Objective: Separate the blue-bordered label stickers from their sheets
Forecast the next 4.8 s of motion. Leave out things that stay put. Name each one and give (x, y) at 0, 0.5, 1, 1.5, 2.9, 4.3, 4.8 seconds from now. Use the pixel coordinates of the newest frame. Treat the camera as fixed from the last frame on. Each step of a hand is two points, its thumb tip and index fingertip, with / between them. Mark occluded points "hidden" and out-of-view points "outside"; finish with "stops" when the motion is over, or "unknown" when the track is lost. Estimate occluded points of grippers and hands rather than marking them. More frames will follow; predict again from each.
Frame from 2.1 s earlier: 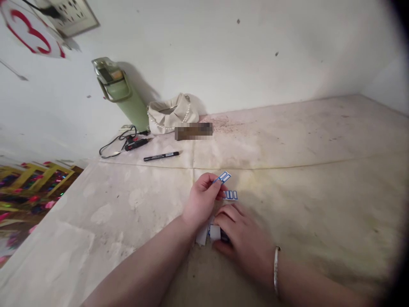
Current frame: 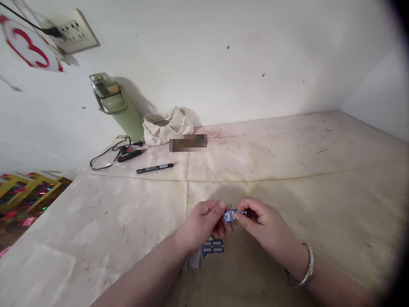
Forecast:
stack of blue-bordered label strips: (229, 214) (229, 215) (231, 213) (232, 216) (232, 210) (222, 195) (212, 188)
short blue-bordered label strip: hidden hidden hidden hidden hidden (224, 210) (235, 212)
left hand: (228, 202)/(233, 221) (230, 204)/(232, 214) (232, 213)/(235, 212) (233, 212)/(238, 215) (230, 207)/(227, 207) (217, 195)/(215, 195) (210, 189)/(208, 190)
right hand: (235, 212)/(240, 220) (234, 214)/(238, 221) (234, 211)/(238, 218) (233, 214)/(237, 220) (237, 208)/(234, 210) (224, 216)/(224, 203) (233, 213)/(230, 217)

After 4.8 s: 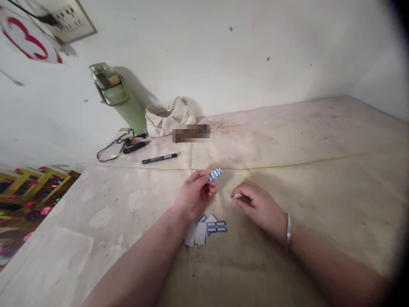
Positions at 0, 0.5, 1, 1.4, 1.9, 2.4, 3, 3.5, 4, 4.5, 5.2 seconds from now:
stack of blue-bordered label strips: (215, 174) (228, 189) (238, 199) (234, 198) (235, 196) stops
left hand: (213, 175)/(211, 176) (226, 187)/(222, 187) (237, 196)/(232, 197) (235, 193)/(231, 195) (235, 192)/(233, 191) (236, 192)/(234, 194) (236, 192)/(233, 196) (237, 193)/(234, 196) (237, 195)/(234, 197) (235, 192)/(230, 192) (237, 194)/(233, 197)
right hand: (235, 197)/(233, 201) (245, 195)/(238, 197) (245, 195)/(238, 186) (239, 195)/(240, 202) (240, 193)/(243, 201) (239, 195)/(242, 203) (238, 195)/(244, 201) (239, 195)/(245, 200) (238, 195)/(244, 199) (238, 194)/(240, 201) (237, 194)/(241, 202)

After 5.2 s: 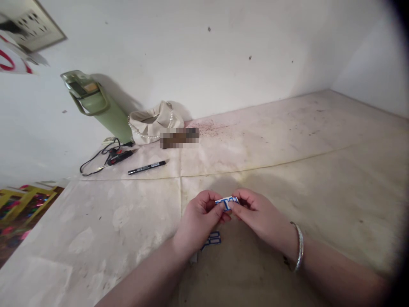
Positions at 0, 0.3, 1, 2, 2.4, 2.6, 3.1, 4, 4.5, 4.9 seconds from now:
stack of blue-bordered label strips: (228, 203) (227, 204) (229, 204) (212, 189) (213, 190) (212, 191) (214, 191) (213, 191) (214, 199) (218, 197)
four-label blue-bordered sheet: (213, 238) (213, 238) (213, 238) (213, 238) (213, 240) (216, 227) (224, 197) (224, 209) (228, 211) (231, 212)
left hand: (228, 203)/(224, 206) (227, 203)/(224, 207) (228, 204)/(224, 208) (210, 191)/(209, 194) (212, 192)/(210, 195) (212, 192)/(211, 194) (215, 193)/(212, 197) (212, 191)/(210, 196) (210, 199)/(211, 199) (217, 209)/(216, 191)
right hand: (228, 202)/(233, 211) (228, 204)/(232, 211) (229, 208)/(233, 214) (219, 260)/(211, 243) (217, 245)/(215, 242) (224, 237)/(225, 244) (231, 201)/(227, 209) (232, 205)/(218, 203) (233, 199)/(231, 204) (229, 200)/(230, 205)

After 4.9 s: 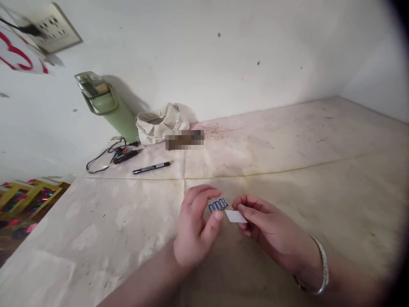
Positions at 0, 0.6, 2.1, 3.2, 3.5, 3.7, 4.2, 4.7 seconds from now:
four-label blue-bordered sheet: (236, 217) (232, 220) (233, 213) (233, 210) (232, 211) (229, 212) (230, 213) (223, 211)
left hand: (223, 213)/(221, 195) (238, 224)/(236, 212) (235, 221)/(237, 210) (233, 219)/(236, 214) (232, 218)/(234, 216) (236, 219)/(237, 221) (240, 219)/(238, 222) (227, 205)/(229, 215)
right hand: (235, 204)/(235, 209) (232, 210)/(229, 213) (234, 208)/(231, 213) (237, 201)/(238, 211) (237, 203)/(233, 211) (236, 204)/(235, 217) (232, 209)/(234, 220) (235, 217)/(240, 228)

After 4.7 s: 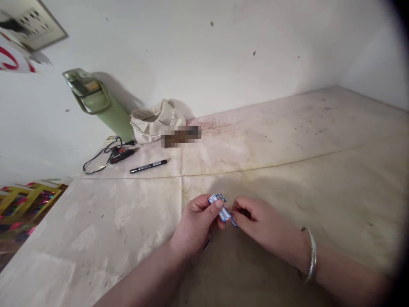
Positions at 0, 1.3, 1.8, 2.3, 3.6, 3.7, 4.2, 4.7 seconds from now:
four-label blue-bordered sheet: (220, 207) (225, 210) (213, 201) (220, 203) (228, 207) (228, 206) (220, 198) (223, 198)
four-label blue-bordered sheet: hidden hidden (236, 208) (235, 215) (235, 230) (235, 230) (235, 230) (238, 223)
left hand: (223, 202)/(226, 211) (222, 202)/(226, 205) (217, 196)/(221, 206) (222, 200)/(229, 204) (225, 210)/(225, 215) (222, 206)/(222, 215) (214, 200)/(222, 212) (216, 201)/(217, 211)
right hand: (232, 213)/(237, 224) (227, 208)/(233, 223) (239, 201)/(241, 211) (237, 204)/(235, 200) (229, 209)/(240, 223) (230, 206)/(239, 220) (238, 193)/(244, 208) (238, 227)/(237, 229)

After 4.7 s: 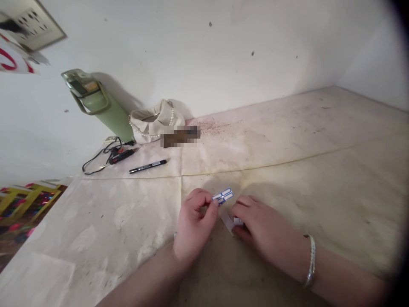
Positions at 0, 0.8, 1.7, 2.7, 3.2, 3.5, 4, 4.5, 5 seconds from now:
stack of blue-bordered label strips: (219, 197) (219, 197) (219, 197) (216, 198) (224, 200) (229, 199) stops
four-label blue-bordered sheet: (222, 197) (227, 215) (231, 204) (230, 200) (227, 213) (229, 207) (229, 207) (227, 203) (228, 202)
four-label blue-bordered sheet: (238, 223) (247, 239) (232, 216) stops
left hand: (215, 200)/(216, 211) (236, 233)/(252, 224) (210, 197)/(211, 195) (214, 203)/(212, 207) (232, 204)/(232, 211) (226, 203)/(234, 209) (227, 202)/(232, 210) (229, 205)/(228, 210) (227, 205)/(226, 210)
right hand: (238, 226)/(237, 229) (231, 208)/(241, 233) (235, 197)/(237, 208) (236, 194)/(235, 199) (229, 200)/(230, 208) (232, 198)/(233, 207) (232, 198)/(235, 207) (232, 200)/(240, 204) (228, 204)/(229, 207)

